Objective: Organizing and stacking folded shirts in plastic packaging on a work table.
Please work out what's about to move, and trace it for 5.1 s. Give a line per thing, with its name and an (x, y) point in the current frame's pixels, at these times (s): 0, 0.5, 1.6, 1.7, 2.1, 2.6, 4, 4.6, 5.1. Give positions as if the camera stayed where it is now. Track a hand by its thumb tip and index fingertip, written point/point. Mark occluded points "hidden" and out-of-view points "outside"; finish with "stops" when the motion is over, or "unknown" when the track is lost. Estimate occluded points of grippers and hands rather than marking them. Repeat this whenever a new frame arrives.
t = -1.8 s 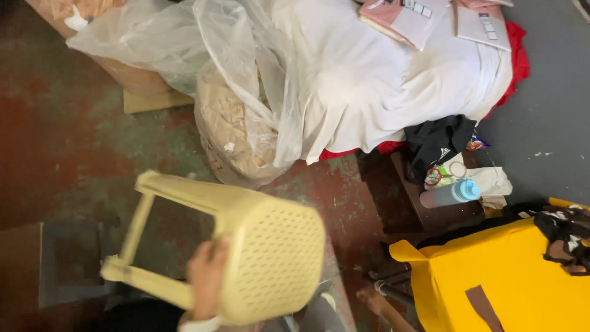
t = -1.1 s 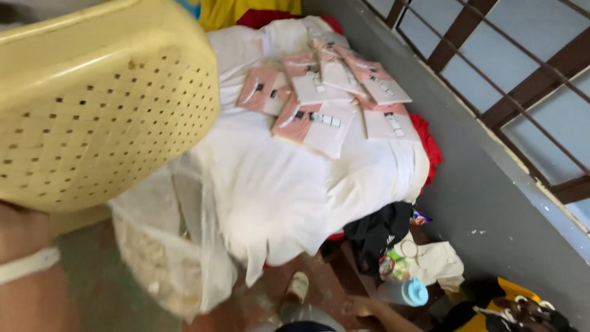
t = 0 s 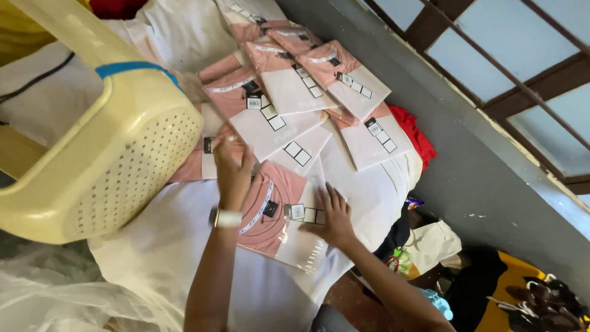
bagged pink and white shirt: (277, 217) (356, 247) outside outside outside outside outside outside hidden
bagged pink and white shirt: (373, 136) (373, 136) (390, 147) (379, 145) (407, 156) (511, 286) hidden outside hidden
bagged pink and white shirt: (343, 78) (343, 78) (343, 78) (343, 78) (343, 78) (343, 78) (344, 84) (440, 288) outside
bagged pink and white shirt: (258, 113) (262, 187) hidden hidden (260, 147) (260, 147) (260, 147) hidden hidden
left hand: (254, 146)/(228, 137) (268, 215)/(227, 204) (365, 151)/(333, 153) (352, 152)/(317, 155) (379, 180)/(367, 171) (348, 141)/(332, 139) (319, 72)/(295, 78) (444, 297)/(433, 267) outside
right hand: (301, 230)/(319, 188) (397, 241)/(396, 221) outside outside outside/(489, 327) (542, 325)/(561, 302) (396, 197)/(389, 192) (487, 325)/(477, 303) outside

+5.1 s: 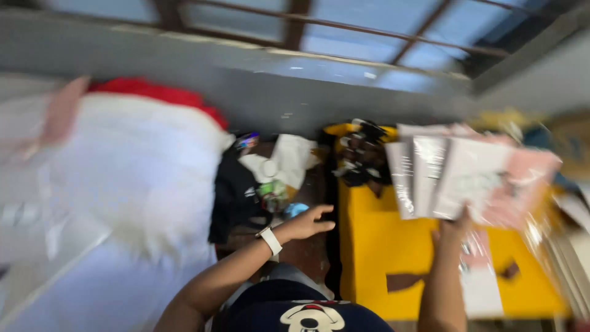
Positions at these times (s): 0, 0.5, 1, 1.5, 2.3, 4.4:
bagged pink and white shirt: (493, 183) hidden hidden hidden hidden (464, 138)
bagged pink and white shirt: hidden outside (21, 216) outside (9, 294) (309, 204)
bagged pink and white shirt: hidden hidden (10, 109) outside hidden (521, 193)
left hand: (332, 227)/(330, 207) (60, 227)/(28, 236) (20, 245)/(12, 255) outside outside/(7, 329) (286, 214)/(283, 193)

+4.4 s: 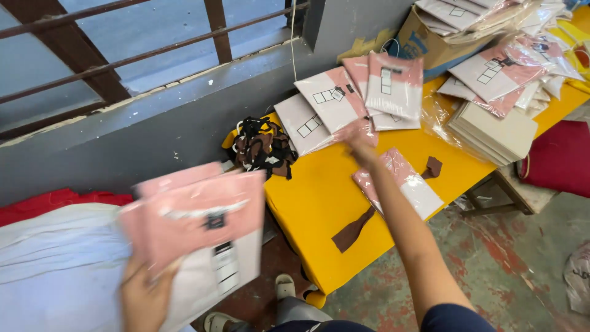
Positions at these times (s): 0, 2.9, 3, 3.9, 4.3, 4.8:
bagged pink and white shirt: (207, 238) (327, 177) (332, 177) (486, 98) (486, 98) (404, 136)
bagged pink and white shirt: hidden hidden (128, 263) (317, 181) (377, 80) (396, 59)
right hand: (345, 133)/(347, 130) (311, 200)/(340, 181) (321, 193)/(346, 182) (351, 172)/(346, 164) (431, 74)/(419, 69) (382, 159)/(379, 142)

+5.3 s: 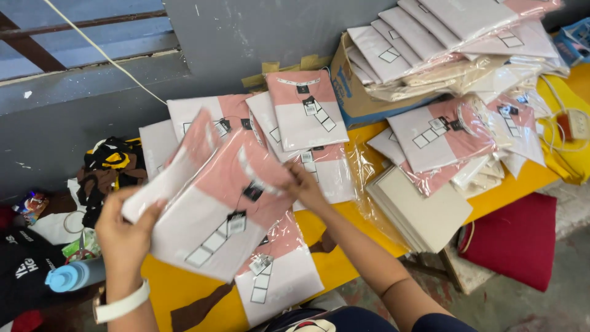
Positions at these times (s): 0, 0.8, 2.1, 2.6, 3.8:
black smartphone: hidden hidden hidden (389, 151) (62, 237)
bagged pink and white shirt: (224, 207) (322, 120) (294, 111) (291, 118) (287, 126)
left hand: (160, 202)/(143, 193) (276, 142)/(258, 147) (263, 136)/(250, 149) (278, 138)/(256, 152) (59, 240)/(54, 236)
right hand: (280, 183)/(281, 169) (345, 134)/(336, 139) (326, 128)/(324, 129) (404, 149)/(403, 145) (130, 303)/(127, 299)

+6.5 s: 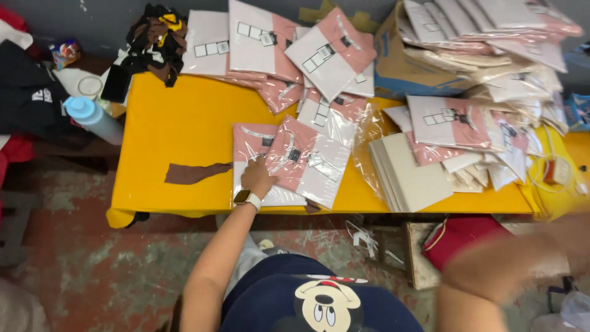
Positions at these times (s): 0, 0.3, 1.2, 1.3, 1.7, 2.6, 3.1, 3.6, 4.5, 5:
bagged pink and white shirt: (307, 161) (301, 160) (331, 148) (324, 146) (286, 141) (176, 112) (211, 109) stops
bagged pink and white shirt: (330, 115) (330, 115) (330, 115) (330, 115) (330, 115) (326, 118) (302, 76) (166, 102) (164, 92) (164, 92)
bagged pink and white shirt: hidden hidden hidden hidden hidden hidden hidden (326, 108) (326, 111) (312, 120)
left hand: (278, 173)/(261, 155) (267, 162)/(263, 144) (283, 162)/(279, 147) (279, 156)/(273, 142) (248, 158)/(237, 132) (171, 114)/(153, 92) (216, 86)/(226, 96) (149, 100)/(130, 78) (302, 125)/(294, 111) (290, 115)/(291, 109)
right hand: (565, 179)/(547, 163) (311, 151)/(321, 134) (362, 147)/(362, 141) (355, 145)/(355, 140) (318, 143)/(317, 135) (343, 103)/(353, 101) (314, 96)/(331, 84) (301, 124)/(303, 121) (348, 135)/(357, 127) (365, 108)/(369, 104)

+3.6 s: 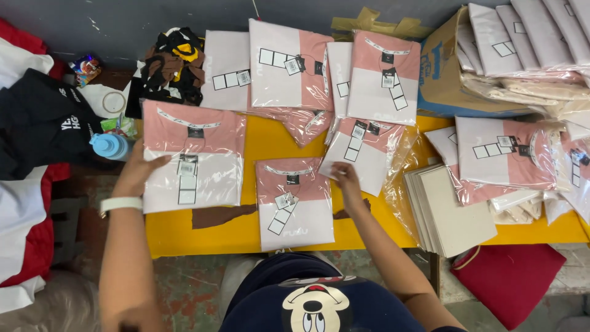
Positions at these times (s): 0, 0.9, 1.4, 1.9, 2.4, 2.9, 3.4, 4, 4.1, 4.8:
bagged pink and white shirt: (383, 78) (383, 78) (383, 78) (383, 80) (311, 129) (182, 149) (197, 137) hidden hidden hidden
bagged pink and white shirt: (340, 81) (340, 81) (340, 81) (340, 81) (340, 81) (369, 77) (322, 102) (183, 139) (180, 136) (198, 136)
bagged pink and white shirt: (362, 152) (361, 152) (347, 187) (195, 148) (203, 141) hidden hidden hidden hidden hidden
bagged pink and white shirt: hidden hidden (369, 136) (369, 136) (369, 136) (369, 136) (369, 136) (368, 103) (367, 109) (368, 113)
left hand: (175, 157)/(155, 132) (334, 165)/(325, 148) (322, 178)/(323, 168) (152, 163)/(147, 153) (239, 140)/(246, 127) (157, 132)/(150, 116) (167, 118)/(172, 111) (136, 140)/(125, 116) (137, 141)/(124, 119) (183, 135)/(156, 113)
right hand: (333, 170)/(335, 163) (385, 178)/(395, 167) (407, 149)/(412, 143) (397, 104)/(418, 107) (345, 172)/(351, 148) (380, 101)/(375, 108) (351, 137)/(362, 121) (343, 145)/(358, 126) (347, 150)/(355, 135) (388, 110)/(406, 102)

